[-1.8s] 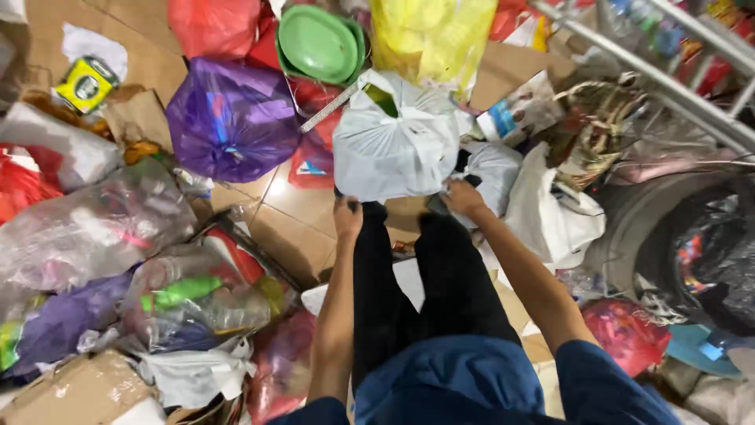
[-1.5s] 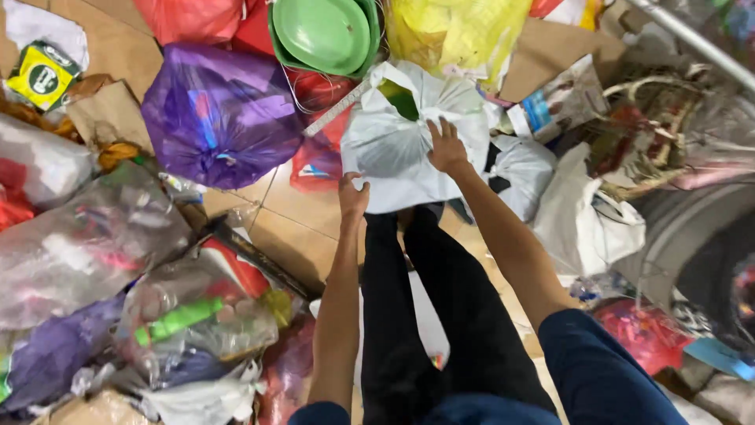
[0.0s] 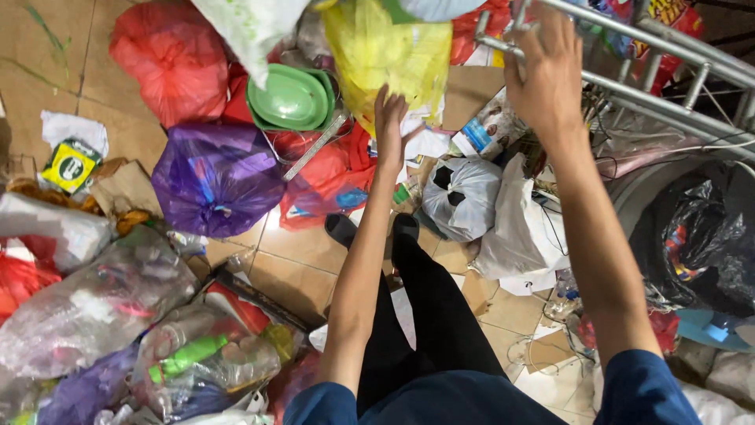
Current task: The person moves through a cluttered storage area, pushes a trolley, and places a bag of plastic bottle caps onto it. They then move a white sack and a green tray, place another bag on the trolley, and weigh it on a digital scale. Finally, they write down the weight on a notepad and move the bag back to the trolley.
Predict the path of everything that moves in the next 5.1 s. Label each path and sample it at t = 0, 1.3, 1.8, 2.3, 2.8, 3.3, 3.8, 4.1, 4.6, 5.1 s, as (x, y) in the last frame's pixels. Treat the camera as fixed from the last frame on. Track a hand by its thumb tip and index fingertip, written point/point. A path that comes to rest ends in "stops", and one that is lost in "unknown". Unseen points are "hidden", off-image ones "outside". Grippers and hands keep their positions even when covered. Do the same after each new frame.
purple tied plastic bag: (218, 178) (223, 170) (183, 172) (240, 219) (290, 217) (422, 123) (507, 120) stops
metal wire rack: (301, 136) (301, 136) (301, 136) (301, 136) (301, 136) (301, 136) (301, 136) (301, 136) (301, 136) (375, 169)
left hand: (399, 100)/(383, 82) (238, 203)/(223, 202) (256, 265)/(251, 259) (246, 280)/(261, 275) (251, 285)/(276, 276) (365, 162)/(351, 153) (282, 243)/(284, 238) (223, 248)/(228, 237) (285, 190)/(282, 191) (352, 117)/(345, 124)
right hand: (518, 63)/(516, 34) (247, 192)/(230, 183) (219, 198)/(214, 192) (227, 267)/(233, 259) (272, 293)/(280, 287) (450, 210)/(452, 199) (390, 282)/(391, 273) (349, 272)/(351, 267) (394, 212)/(399, 209) (389, 194)/(390, 195)

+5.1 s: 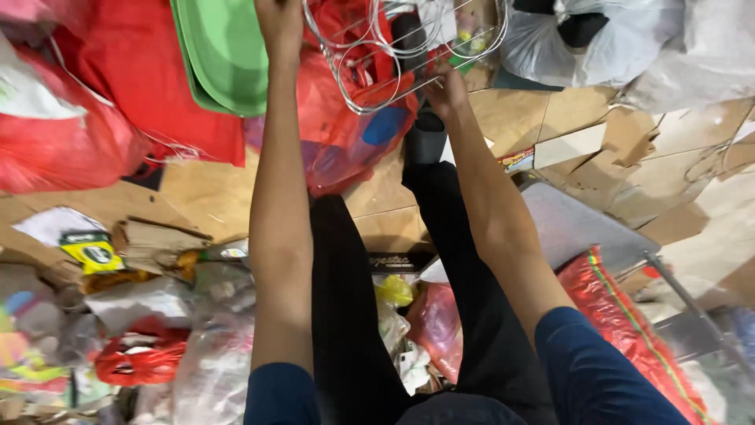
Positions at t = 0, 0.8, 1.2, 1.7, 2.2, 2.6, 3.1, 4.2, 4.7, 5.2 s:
metal wire rack: (395, 41) outside hidden hidden hidden hidden hidden hidden hidden hidden
translucent red bag with blue and purple items: (336, 128) (336, 128) (336, 128) (336, 128) (336, 128) (336, 128) (318, 115) hidden hidden hidden
right hand: (437, 64)/(439, 65) outside (484, 175)/(491, 115) (377, 261)/(370, 239) (292, 251)/(293, 225) (335, 170)/(354, 151) (364, 115)/(361, 113) unknown

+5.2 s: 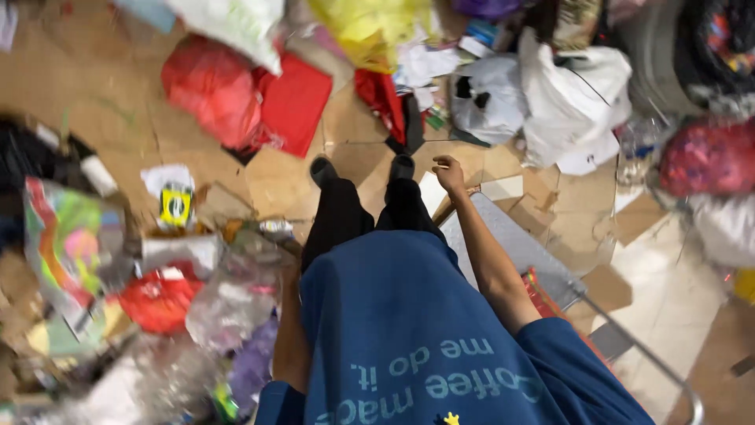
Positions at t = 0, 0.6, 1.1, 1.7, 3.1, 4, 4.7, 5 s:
red knotted plastic bag: (212, 90) (212, 90) (224, 116) (210, 105) (398, 36) (426, 14) stops
red fabric bag: (293, 104) (293, 104) (301, 117) (279, 98) hidden (491, 32) stops
left hand: (304, 245)/(303, 255) (243, 220)/(234, 217) (228, 98)/(216, 99) (207, 129)/(205, 128) (377, 26)/(380, 15) (430, 136)/(459, 114) (543, 261)/(589, 273) (571, 292)/(603, 306)
right hand: (434, 169)/(434, 158) (339, 167)/(347, 157) (319, 132)/(331, 133) (291, 113)/(296, 111) (472, 188)/(479, 187) (436, 165)/(461, 172) (538, 266)/(565, 299) (559, 307)/(570, 341)

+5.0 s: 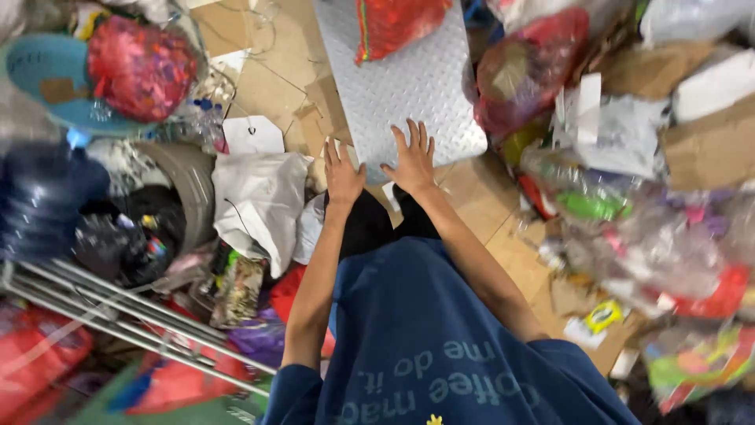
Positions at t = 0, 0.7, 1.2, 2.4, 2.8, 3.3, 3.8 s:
grey metal platform trolley: (401, 77) (401, 77) (401, 77) (408, 96) (394, 114) (395, 135) (411, 164)
red sack of bottle caps: (399, 24) (399, 24) (399, 24) (399, 24) (399, 24) (355, 76) (375, 110)
left hand: (364, 169)/(344, 143) (354, 101)/(366, 73) (398, 140)/(420, 123) outside outside outside outside
right hand: (383, 173)/(393, 130) (391, 152)/(433, 149) (411, 198)/(450, 216) outside outside (234, 1)/(239, 14) (285, 71)/(283, 82)

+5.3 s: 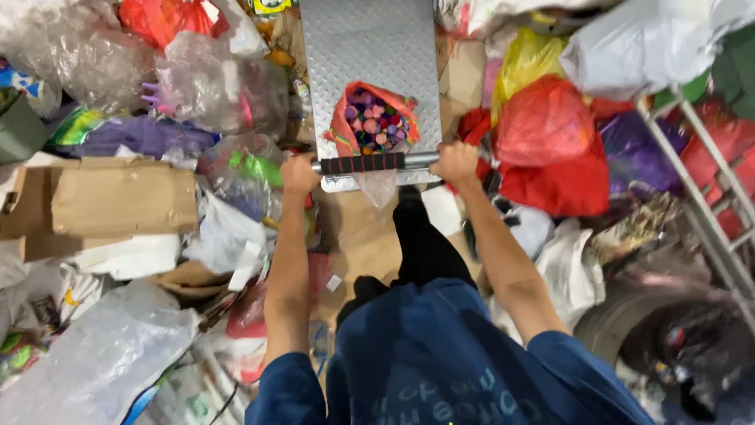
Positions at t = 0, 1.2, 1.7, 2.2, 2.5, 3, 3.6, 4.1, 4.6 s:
grey metal platform trolley: (372, 77) outside outside outside outside outside stops
red sack of bottle caps: (373, 123) outside outside outside outside outside outside outside outside
left hand: (326, 172)/(319, 165) outside outside outside outside outside outside outside outside
right hand: (436, 166)/(439, 159) outside outside outside outside outside outside outside outside

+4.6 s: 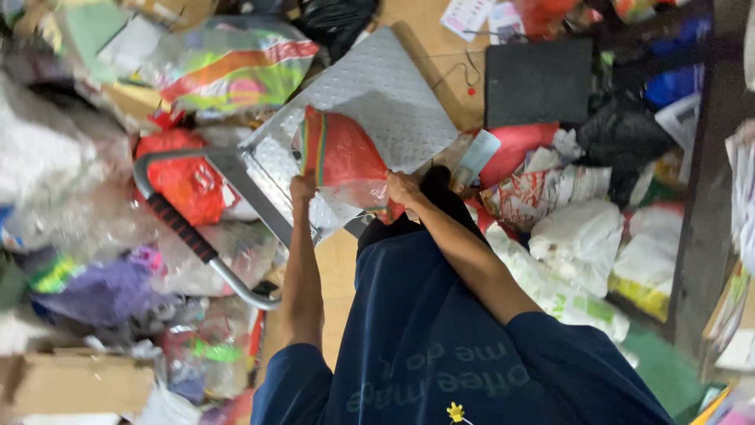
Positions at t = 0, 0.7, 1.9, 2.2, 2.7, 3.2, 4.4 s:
red sack of bottle caps: (346, 163) (470, 121) (656, 40) (678, 28) (640, 51) (701, 31) (630, 76)
left hand: (314, 167)/(314, 187) (444, 72)/(443, 85) outside outside outside outside (595, 60)/(613, 55)
right hand: (388, 175)/(391, 179) (484, 128)/(477, 134) (693, 70)/(680, 96) (647, 77)/(688, 108) (649, 116)/(651, 121) (707, 98)/(726, 96) (621, 45)/(647, 43)

